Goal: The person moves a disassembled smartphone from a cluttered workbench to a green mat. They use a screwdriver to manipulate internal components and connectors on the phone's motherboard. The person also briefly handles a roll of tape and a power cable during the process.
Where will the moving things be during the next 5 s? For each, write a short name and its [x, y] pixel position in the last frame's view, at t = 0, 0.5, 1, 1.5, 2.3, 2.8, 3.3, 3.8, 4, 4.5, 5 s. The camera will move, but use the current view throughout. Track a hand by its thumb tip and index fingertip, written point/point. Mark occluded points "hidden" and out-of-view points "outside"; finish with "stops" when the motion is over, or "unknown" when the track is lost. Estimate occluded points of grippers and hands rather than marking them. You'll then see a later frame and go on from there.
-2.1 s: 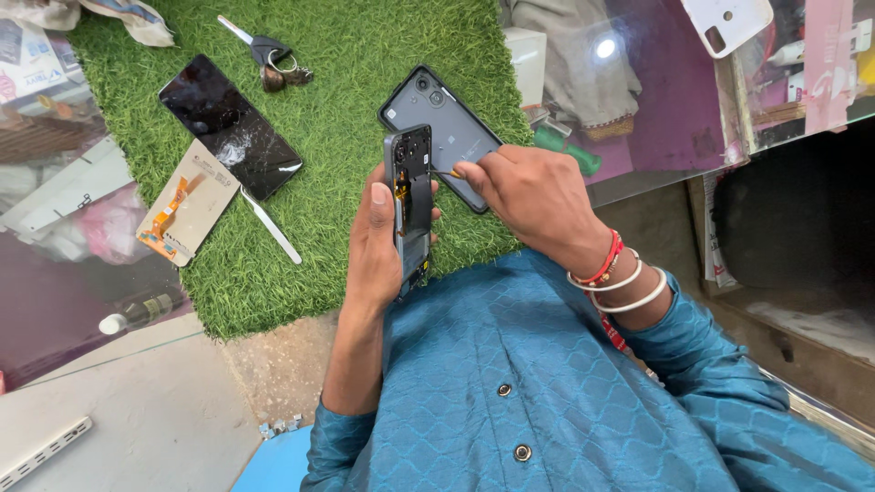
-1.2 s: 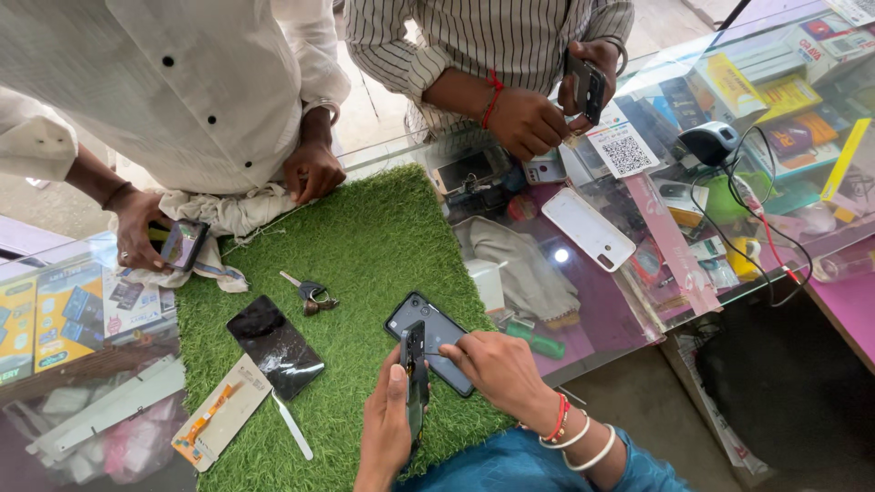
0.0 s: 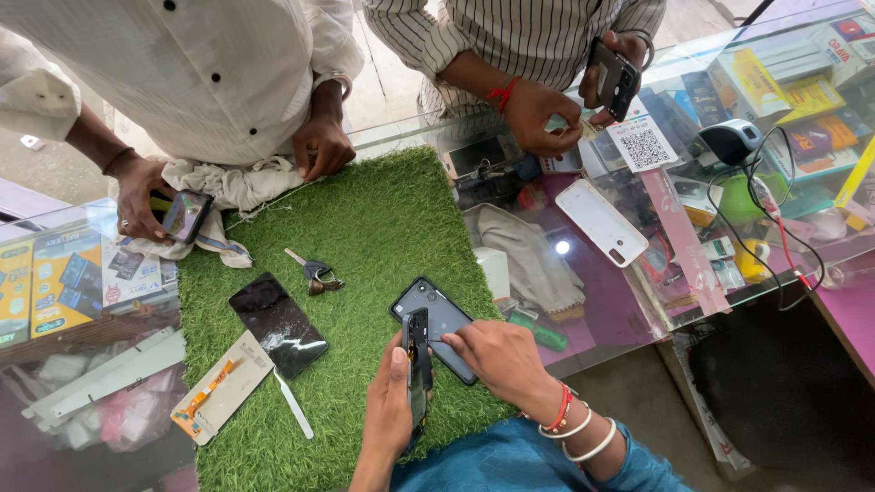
disassembled smartphone body: [417, 372] [418, 369] [413, 366] [421, 369] [425, 362] [427, 358] [425, 358] [425, 360] [425, 360] [431, 361] [418, 360]
gold precision screwdriver: [455, 343] [456, 334] [458, 329] [464, 342] [452, 345] [464, 343] [462, 340] [460, 340] [452, 339] [463, 336] [482, 321]
left hand: [396, 352]/[408, 330] [393, 348]/[410, 325] [386, 343]/[407, 321] [385, 340]/[433, 340] [405, 347]/[421, 325] [412, 345]/[420, 321] [408, 341]/[418, 319] [408, 343]/[418, 320] [408, 343]/[418, 320] [412, 345]/[426, 322] [395, 341]/[410, 319]
right hand: [443, 342]/[462, 342] [445, 344]/[451, 328] [447, 336]/[451, 323] [434, 378]/[462, 337] [452, 354]/[456, 344] [447, 358]/[468, 329] [447, 356]/[468, 333] [447, 348]/[465, 333] [448, 342]/[458, 333] [441, 345]/[452, 326] [463, 331]/[470, 315]

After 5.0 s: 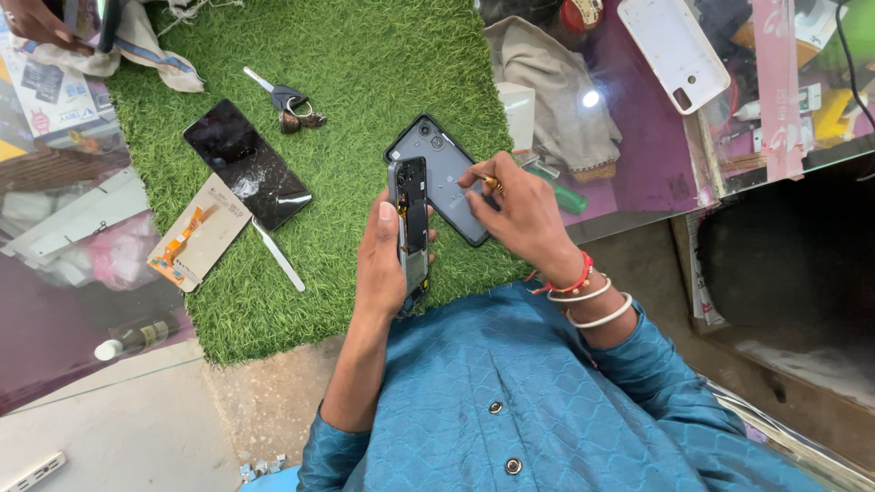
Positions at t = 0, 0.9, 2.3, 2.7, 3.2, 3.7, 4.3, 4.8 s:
gold precision screwdriver: [489, 183] [445, 206] [466, 207] [459, 203] [459, 200] [474, 181] [466, 192] [470, 187]
left hand: [382, 208]/[401, 181] [381, 216]/[413, 193] [396, 217]/[408, 191] [392, 216]/[405, 190] [398, 213]/[408, 191] [387, 209]/[404, 187] [389, 213]/[413, 192] [399, 217]/[414, 193]
right hand: [466, 196]/[475, 176] [456, 216]/[453, 197] [443, 223]/[464, 188] [444, 210]/[460, 193] [447, 203]/[452, 190] [466, 188]/[463, 160] [459, 194]/[456, 177] [460, 195]/[478, 188]

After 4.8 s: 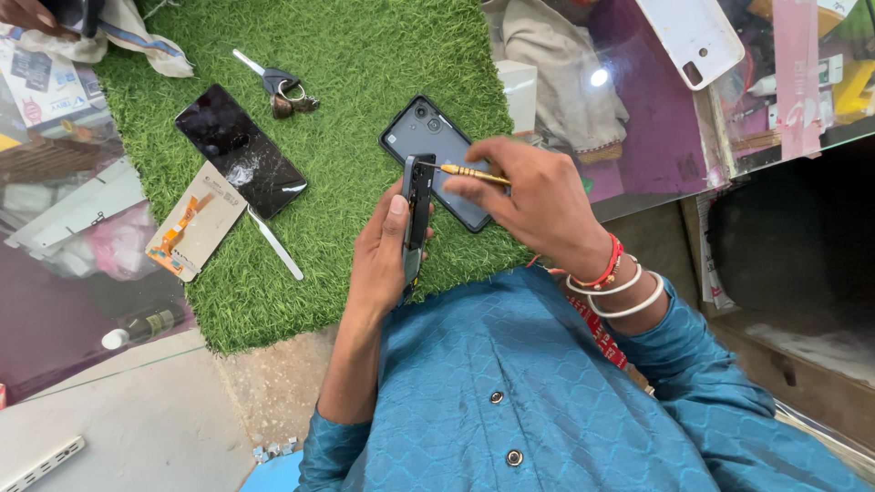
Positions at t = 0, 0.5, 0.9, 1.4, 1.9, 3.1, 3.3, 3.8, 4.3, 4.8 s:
left hand: [397, 204]/[413, 179] [395, 204]/[410, 178] [395, 202]/[409, 179] [397, 203]/[412, 179] [403, 204]/[422, 183] [372, 206]/[397, 180] [374, 209]/[399, 182] [382, 210]/[405, 184] stops
right hand: [460, 181]/[479, 173] [460, 188]/[474, 170] [459, 184]/[475, 155] [454, 183]/[472, 156] [456, 182]/[478, 158] [454, 183]/[456, 168] [450, 183]/[452, 167] [447, 185]/[461, 172] [453, 182]/[476, 174] [451, 185]/[470, 163]

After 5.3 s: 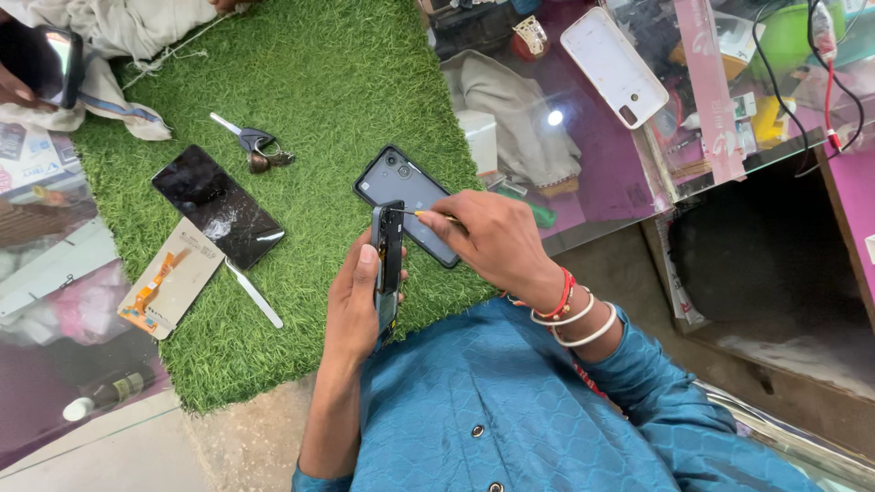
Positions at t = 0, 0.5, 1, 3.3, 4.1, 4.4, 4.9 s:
disassembled smartphone body: [388, 267] [389, 268] [399, 237] hidden [497, 206] [522, 180] [527, 176]
gold precision screwdriver: [436, 217] [438, 216] [465, 217] [871, 236] [589, 246] [626, 210] [611, 185]
yellow tape dispenser: hidden hidden hidden [834, 190] [542, 216] [557, 208] [560, 207]
left hand: [366, 250]/[383, 226] [368, 251]/[383, 225] [431, 250]/[406, 213] [417, 224]/[369, 199] [529, 237]/[481, 153] [542, 218]/[514, 133] [540, 216]/[519, 132]
right hand: [424, 225]/[437, 207] [430, 224]/[436, 212] [462, 224]/[466, 208] [816, 211]/[854, 230] [549, 242]/[583, 237] [587, 219]/[612, 212] [573, 213]/[602, 201]

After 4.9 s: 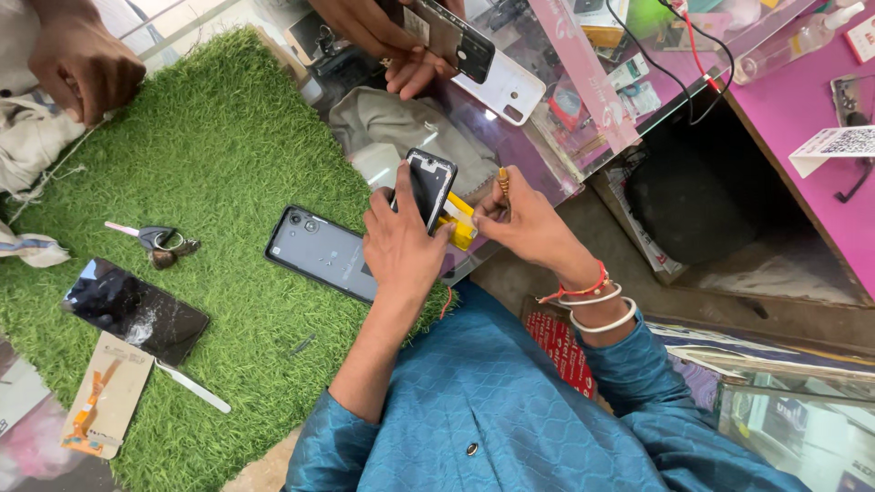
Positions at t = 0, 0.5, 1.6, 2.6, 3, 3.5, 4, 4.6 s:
disassembled smartphone body: [422, 200] [423, 205] [448, 290] [415, 267] [411, 213] [407, 216] [405, 217] [394, 215]
gold precision screwdriver: [503, 184] [532, 228] [552, 246] [560, 182] [511, 78] stops
small piece of clear tape: hidden [482, 235] hidden [485, 179] [460, 115] [458, 112] [459, 113] hidden
left hand: [450, 232]/[399, 163] [452, 231]/[403, 162] [452, 308]/[469, 263] [420, 276]/[438, 248] [431, 208]/[428, 197] [427, 210]/[419, 191] [424, 210]/[414, 192] [411, 209]/[402, 192]
right hand: [479, 220]/[501, 201] [487, 233]/[520, 223] [495, 243]/[538, 241] [494, 185]/[538, 180] [469, 114]/[495, 80] [467, 105]/[471, 103] [464, 108]/[465, 108] [465, 106]/[475, 102]

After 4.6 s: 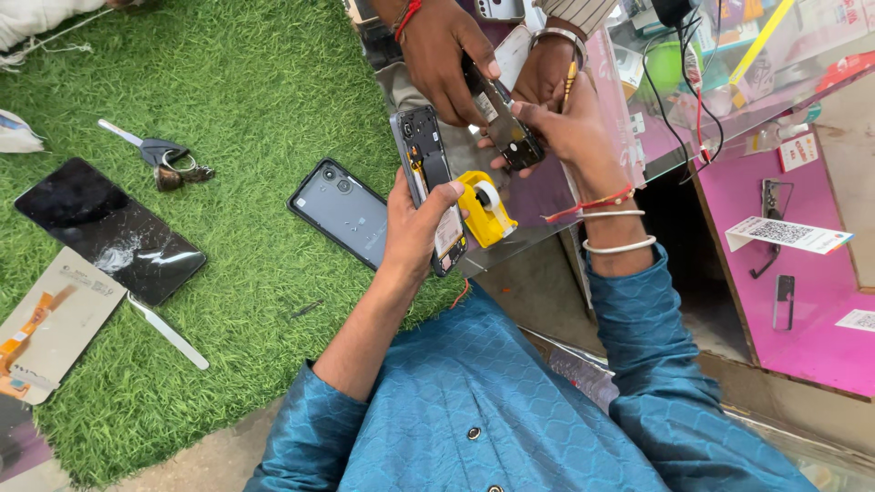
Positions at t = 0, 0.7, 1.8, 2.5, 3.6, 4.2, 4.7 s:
disassembled smartphone body: [431, 189] [353, 244] [344, 275] [343, 279] [347, 280] [341, 303] [341, 302]
gold precision screwdriver: [567, 85] [452, 249] [393, 261] [387, 258] [403, 258] [412, 262] [412, 261]
left hand: [454, 186]/[441, 168] [291, 220]/[364, 198] [283, 255]/[365, 239] [291, 266]/[360, 252] [336, 280]/[348, 236] [328, 275]/[339, 239] [326, 273]/[338, 240]
right hand: [518, 103]/[526, 103] [454, 248]/[449, 231] [385, 260]/[383, 243] [380, 256]/[380, 240] [398, 267]/[410, 241] [387, 270]/[402, 242] [390, 263]/[399, 245]

